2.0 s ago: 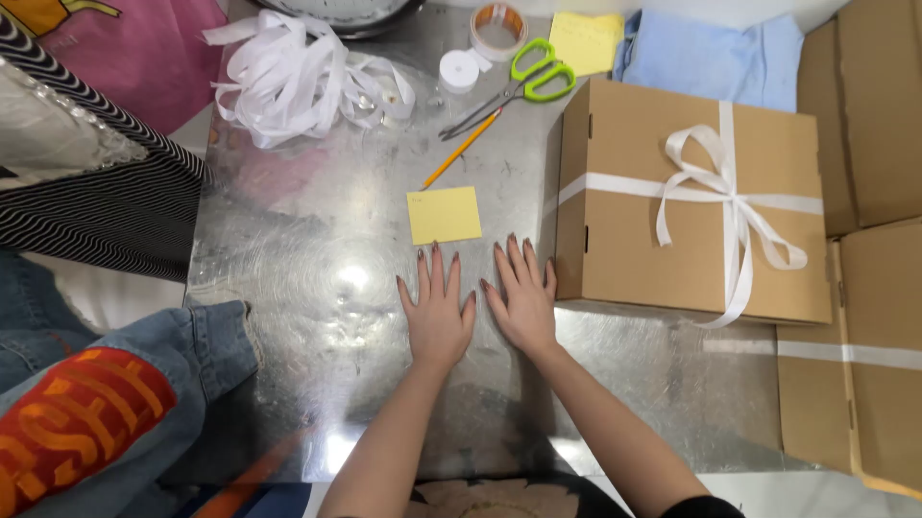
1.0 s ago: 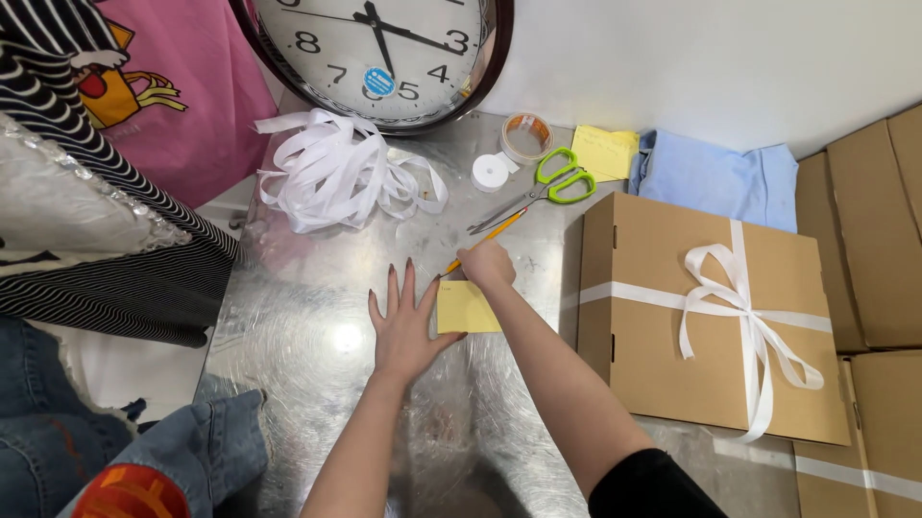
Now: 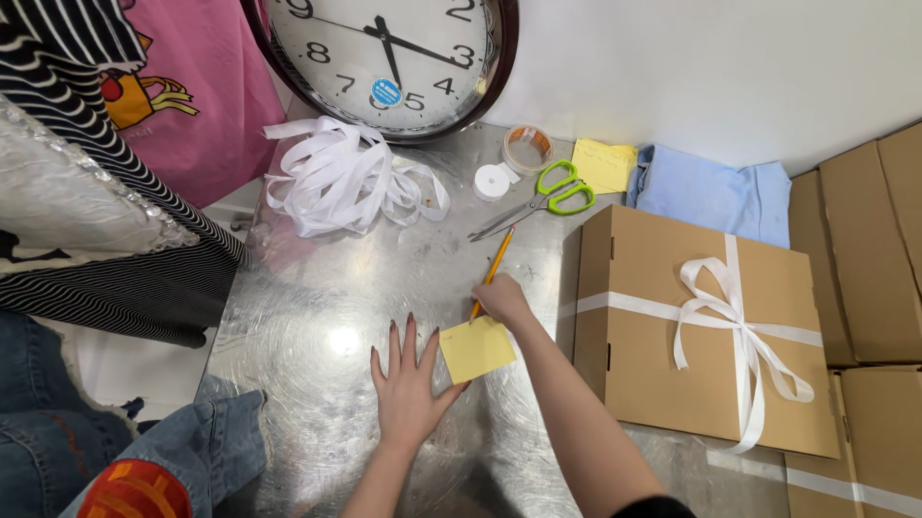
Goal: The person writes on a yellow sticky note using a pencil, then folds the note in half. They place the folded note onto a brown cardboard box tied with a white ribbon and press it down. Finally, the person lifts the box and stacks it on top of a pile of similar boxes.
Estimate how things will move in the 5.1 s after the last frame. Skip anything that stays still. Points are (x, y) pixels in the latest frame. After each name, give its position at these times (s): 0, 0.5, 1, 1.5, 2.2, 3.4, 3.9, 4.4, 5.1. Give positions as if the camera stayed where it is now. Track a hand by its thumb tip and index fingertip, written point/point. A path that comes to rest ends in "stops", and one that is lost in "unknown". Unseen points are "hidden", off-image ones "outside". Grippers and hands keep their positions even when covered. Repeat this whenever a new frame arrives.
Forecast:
yellow pencil with pink eraser: (491, 273) (550, 302) (525, 329) (525, 330) (523, 337) (515, 328) stops
right hand: (479, 294)/(485, 297) (511, 312)/(522, 315) (475, 326)/(470, 319) (466, 312)/(460, 320) (465, 316)/(463, 323) (455, 314)/(472, 337) (455, 314)/(470, 337) (462, 312)/(474, 336) (466, 311)/(477, 336)

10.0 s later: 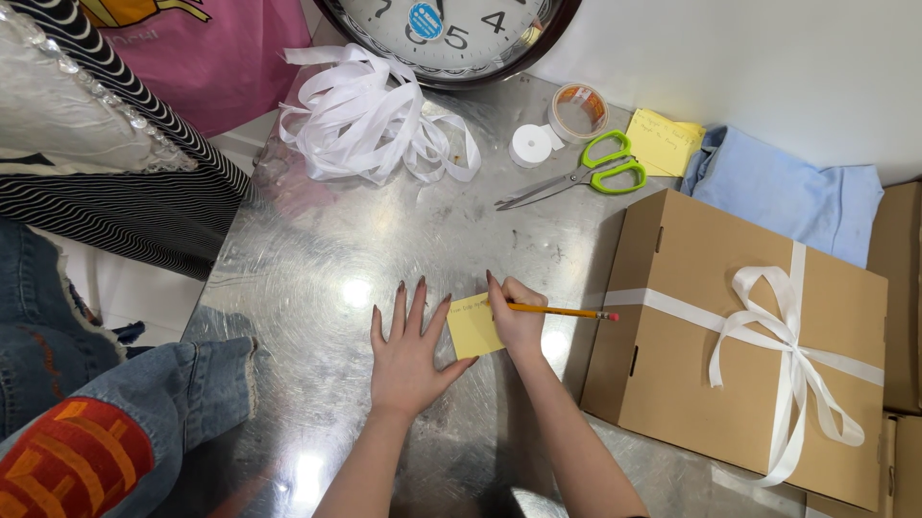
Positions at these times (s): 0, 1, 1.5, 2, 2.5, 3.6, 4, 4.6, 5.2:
yellow pencil with pink eraser: (550, 309) (555, 311) (556, 308) (569, 309) (565, 317) (567, 313) (567, 311) (570, 312) (574, 315)
right hand: (489, 279)/(499, 313) (497, 279)/(504, 312) (503, 283)/(507, 313) (509, 279)/(511, 310) (498, 280)/(505, 312) (505, 280)/(509, 312) (506, 282)/(511, 313) (511, 279)/(512, 311) (516, 281)/(516, 311)

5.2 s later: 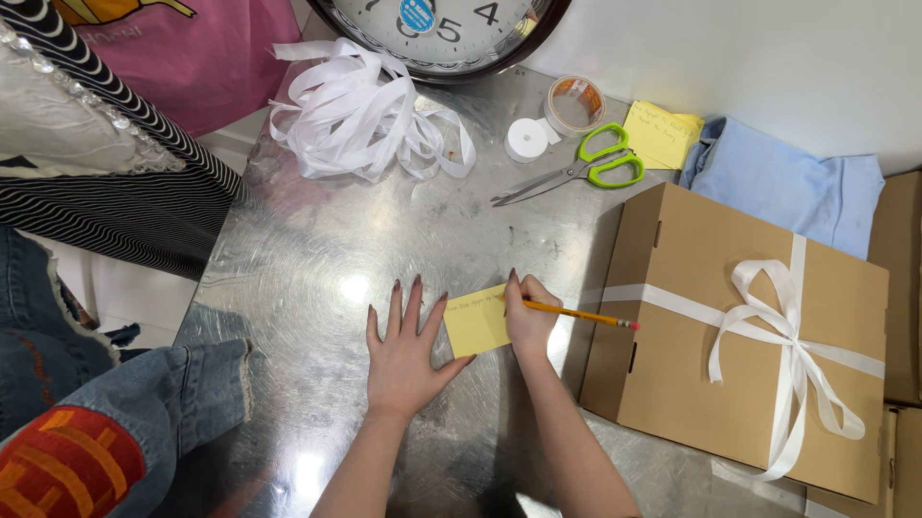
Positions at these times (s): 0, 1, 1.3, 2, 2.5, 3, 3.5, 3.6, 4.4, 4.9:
yellow pencil with pink eraser: (571, 312) (574, 314) (574, 316) (588, 307) (551, 334) (530, 346) (527, 335) (528, 333) (519, 339) (520, 334)
right hand: (511, 278)/(512, 308) (517, 278)/(517, 308) (520, 278)/(520, 310) (524, 271)/(522, 302) (474, 304)/(480, 300) (461, 307)/(463, 307) (457, 301)/(457, 324) (459, 299)/(457, 322) (451, 305)/(466, 332) (448, 305)/(463, 332)

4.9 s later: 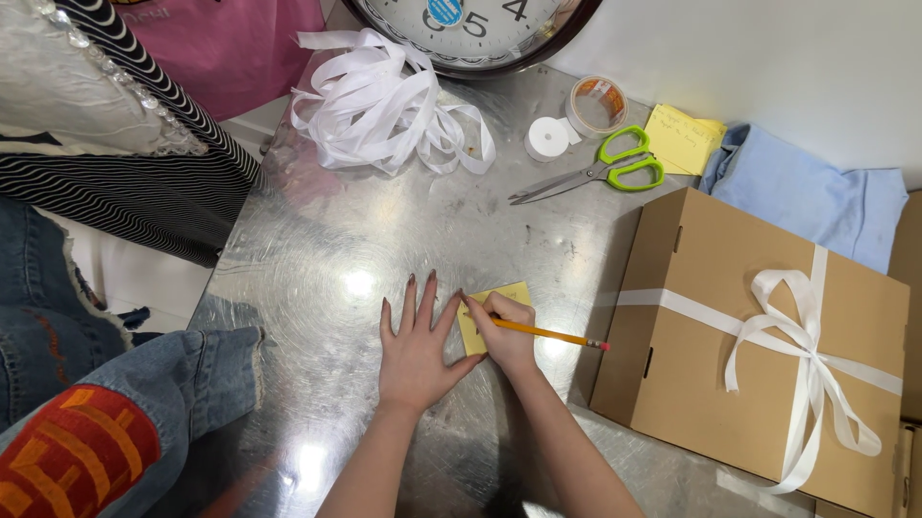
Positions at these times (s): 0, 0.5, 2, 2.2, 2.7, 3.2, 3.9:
yellow pencil with pink eraser: (537, 331) (539, 331) (544, 328) (544, 331) (545, 328) (547, 329) (602, 312)
right hand: (466, 299)/(480, 327) (473, 298)/(485, 327) (482, 296)/(491, 327) (481, 293)/(489, 327) (487, 296)/(496, 327) (490, 293)/(498, 326) (538, 259)/(532, 282)

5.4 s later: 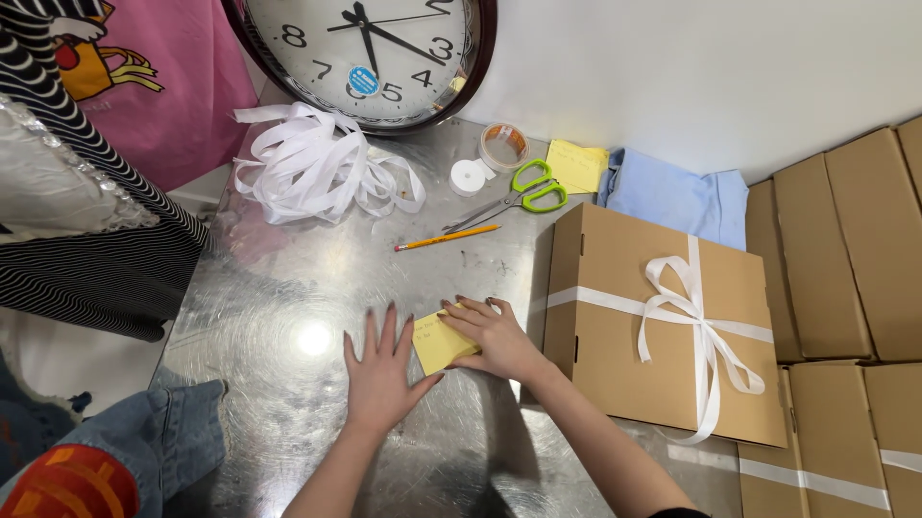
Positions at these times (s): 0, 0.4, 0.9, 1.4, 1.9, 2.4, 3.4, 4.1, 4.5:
left hand: (442, 373)/(411, 318) (444, 373)/(430, 327) (443, 372)/(429, 329) (439, 370)/(426, 329) stops
right hand: (449, 365)/(442, 318) (452, 368)/(444, 322) (456, 367)/(444, 323) (473, 382)/(482, 322) (465, 376)/(485, 325) (468, 372)/(491, 331) (478, 354)/(489, 331) stops

